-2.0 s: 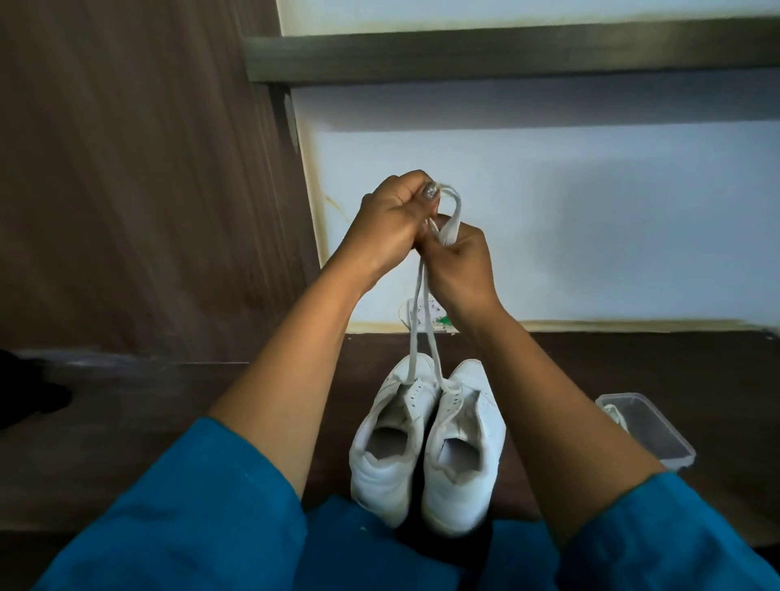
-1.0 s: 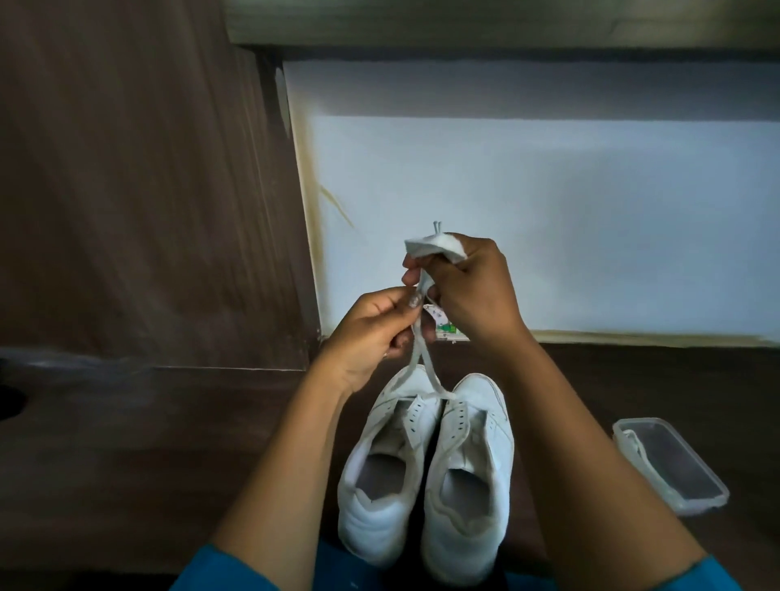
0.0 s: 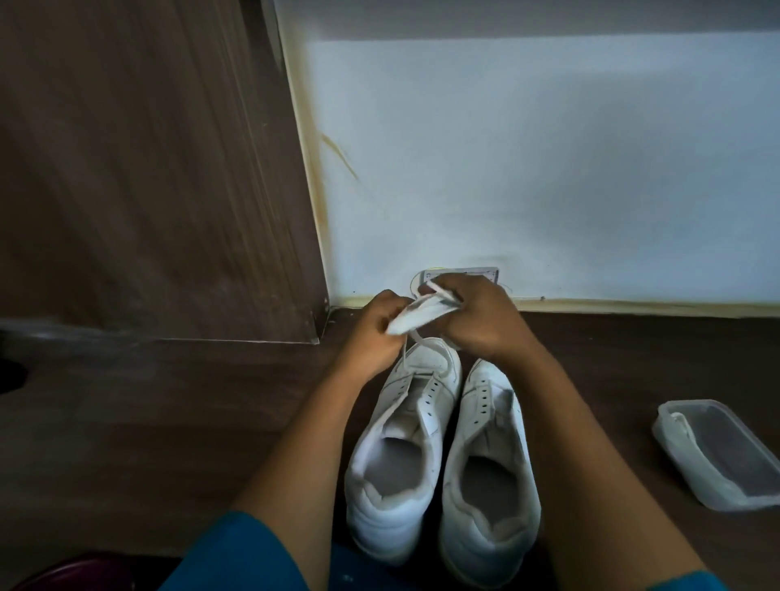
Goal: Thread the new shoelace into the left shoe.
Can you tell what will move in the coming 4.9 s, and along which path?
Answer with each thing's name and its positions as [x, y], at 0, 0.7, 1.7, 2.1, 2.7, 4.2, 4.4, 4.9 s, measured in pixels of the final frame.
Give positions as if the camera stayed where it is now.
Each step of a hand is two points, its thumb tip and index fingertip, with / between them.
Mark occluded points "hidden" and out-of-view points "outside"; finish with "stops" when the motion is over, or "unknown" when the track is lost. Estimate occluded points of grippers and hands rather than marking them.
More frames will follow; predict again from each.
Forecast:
white shoelace: [422, 312] [440, 313] [439, 320] [442, 313] [446, 308] [447, 297] [472, 216] outside
left hand: [416, 319]/[427, 316] [420, 325]/[438, 335] [423, 345]/[431, 339] [424, 337]/[435, 330] [433, 329]/[445, 322] [432, 313]/[452, 299] [468, 244]/[488, 232] unknown
right hand: [422, 317]/[424, 315] [440, 317]/[436, 333] [440, 321]/[425, 333] [441, 313]/[427, 323] [451, 313]/[434, 320] [463, 283]/[478, 295] [489, 199]/[507, 201] unknown

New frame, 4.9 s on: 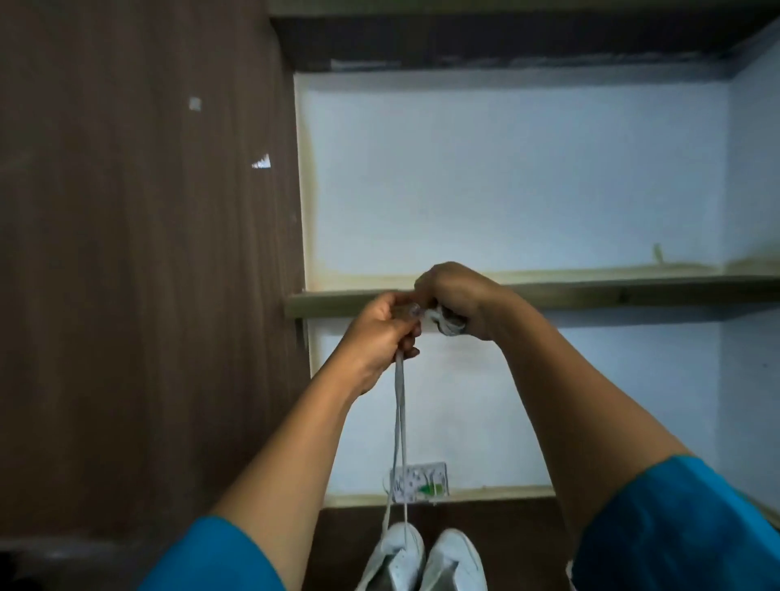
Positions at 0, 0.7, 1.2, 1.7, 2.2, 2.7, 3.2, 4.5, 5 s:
white shoelace: [401, 366] [420, 311] [453, 503] outside [421, 578] [395, 372] [400, 331] outside outside
left hand: [416, 313]/[423, 307] [407, 183]/[407, 187] [404, 330]/[405, 332] [413, 491]/[412, 497] [392, 455]/[400, 474] [396, 259]/[396, 259] [398, 158]/[396, 140] [382, 495]/[384, 502] [384, 551]/[389, 545]
right hand: [424, 308]/[428, 302] [416, 160]/[391, 174] [413, 329]/[402, 327] [410, 571]/[424, 580] [392, 490]/[395, 509] [403, 266]/[406, 273] [422, 159]/[408, 159] [400, 515]/[400, 521] [409, 530]/[408, 534]

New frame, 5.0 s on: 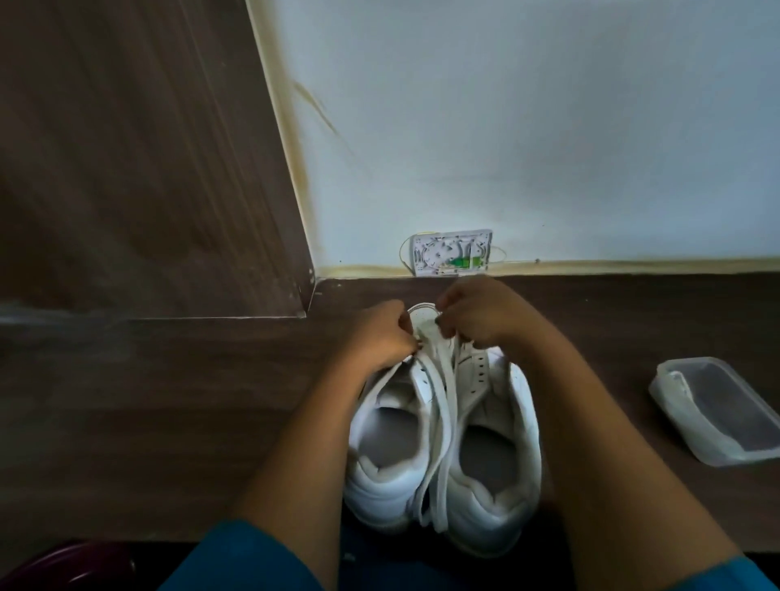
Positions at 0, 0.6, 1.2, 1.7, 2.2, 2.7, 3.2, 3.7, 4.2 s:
white shoelace: [442, 414] [449, 328] [449, 321] [445, 336] [410, 360] [407, 372] [404, 373] [421, 429] [426, 395]
left hand: [405, 342]/[411, 336] [430, 286]/[440, 283] [418, 341]/[411, 362] [443, 263]/[451, 290] [405, 243]/[410, 270] [406, 237]/[401, 277] [403, 249]/[402, 288] [465, 393]/[483, 392] [401, 369]/[399, 367]
right hand: [443, 322]/[439, 325] [511, 197]/[511, 162] [523, 214]/[513, 215] [503, 188]/[494, 181] [603, 161]/[609, 130] [414, 286]/[408, 288] [410, 284]/[417, 301] [444, 282]/[422, 273] [404, 306]/[397, 313]

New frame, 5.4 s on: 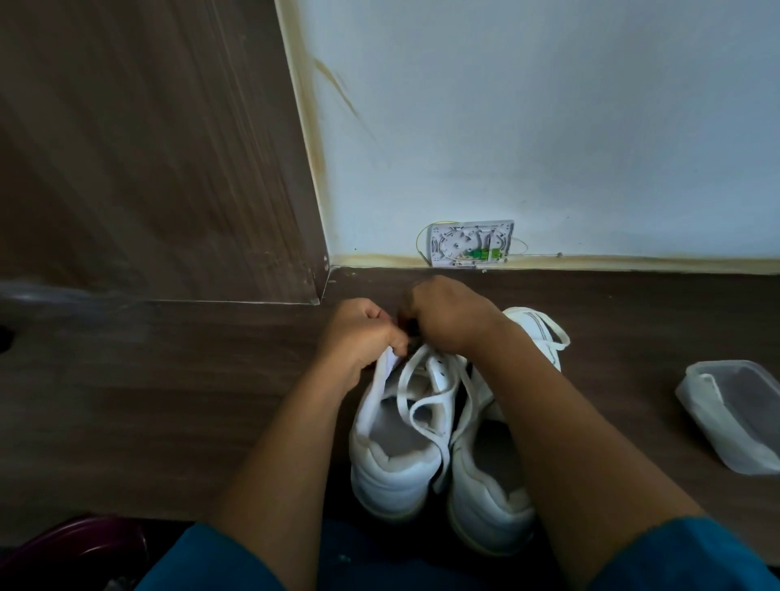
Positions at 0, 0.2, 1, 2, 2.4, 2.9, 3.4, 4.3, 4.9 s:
white shoelace: [429, 396] [429, 395] [427, 393] [431, 389] [433, 393] [438, 377] [442, 355] [433, 357] [438, 373]
left hand: [400, 356]/[396, 334] [400, 355]/[394, 332] [399, 349]/[387, 328] [397, 347]/[403, 331] [396, 345]/[403, 331] [419, 299]/[425, 298] [416, 301]/[438, 300] [416, 248]/[437, 268] [427, 318]/[414, 328]
right hand: [413, 317]/[398, 326] [411, 320]/[398, 327] [410, 321]/[389, 322] [407, 331]/[413, 317] [410, 335]/[432, 341] [458, 312]/[429, 305] [438, 259]/[428, 232] [437, 306]/[426, 309] [461, 317]/[438, 301]

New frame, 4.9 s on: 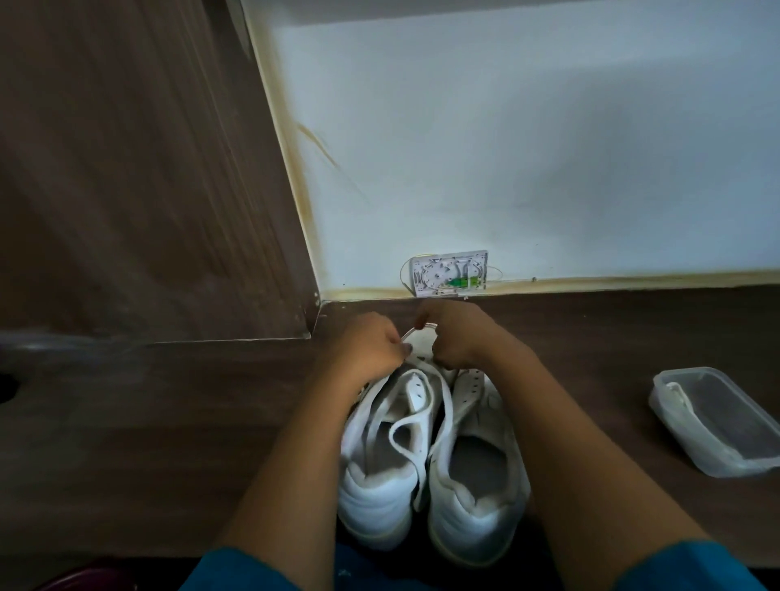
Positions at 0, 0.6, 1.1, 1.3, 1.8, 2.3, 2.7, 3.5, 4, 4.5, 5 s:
white shoelace: [420, 396] [419, 399] [417, 399] [415, 394] [413, 394] [415, 404] [414, 399] [411, 395] [415, 393] [415, 386] [404, 385]
left hand: [407, 343]/[397, 354] [409, 357]/[402, 361] [396, 353]/[408, 350] [396, 356]/[410, 361] [394, 355]/[399, 359] [391, 360]/[391, 364] [389, 358]/[394, 359] [400, 359]/[400, 366] [406, 362]/[414, 364] [432, 347]/[409, 355] [402, 422]/[383, 397]
right hand: [439, 341]/[418, 328] [443, 360]/[424, 357] [450, 359]/[416, 361] [424, 361]/[418, 363] [418, 343]/[415, 345] [406, 368]/[399, 361] [416, 356]/[409, 354] [417, 358]/[420, 366] [444, 336]/[447, 348] [449, 357]/[432, 348] [420, 361]/[444, 372]

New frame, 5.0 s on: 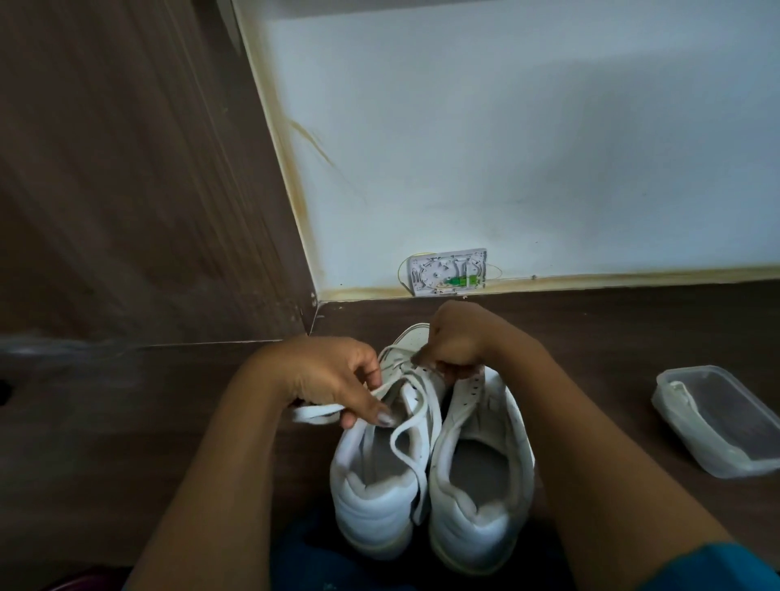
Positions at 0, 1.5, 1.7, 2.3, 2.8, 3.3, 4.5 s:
white shoelace: [402, 388] [397, 351] [400, 353] [443, 297] [430, 283] [425, 344] [420, 355]
left hand: [400, 426]/[381, 400] [385, 281]/[398, 306] [375, 238]/[392, 267] [418, 310]/[419, 291] [417, 302]/[427, 315] [441, 285]/[455, 297] [412, 360]/[406, 338]
right hand: [419, 363]/[443, 374] [490, 236]/[492, 260] [475, 298]/[479, 316] [442, 296]/[441, 314] [490, 236]/[478, 241] [423, 335]/[421, 336] [439, 364]/[432, 357]

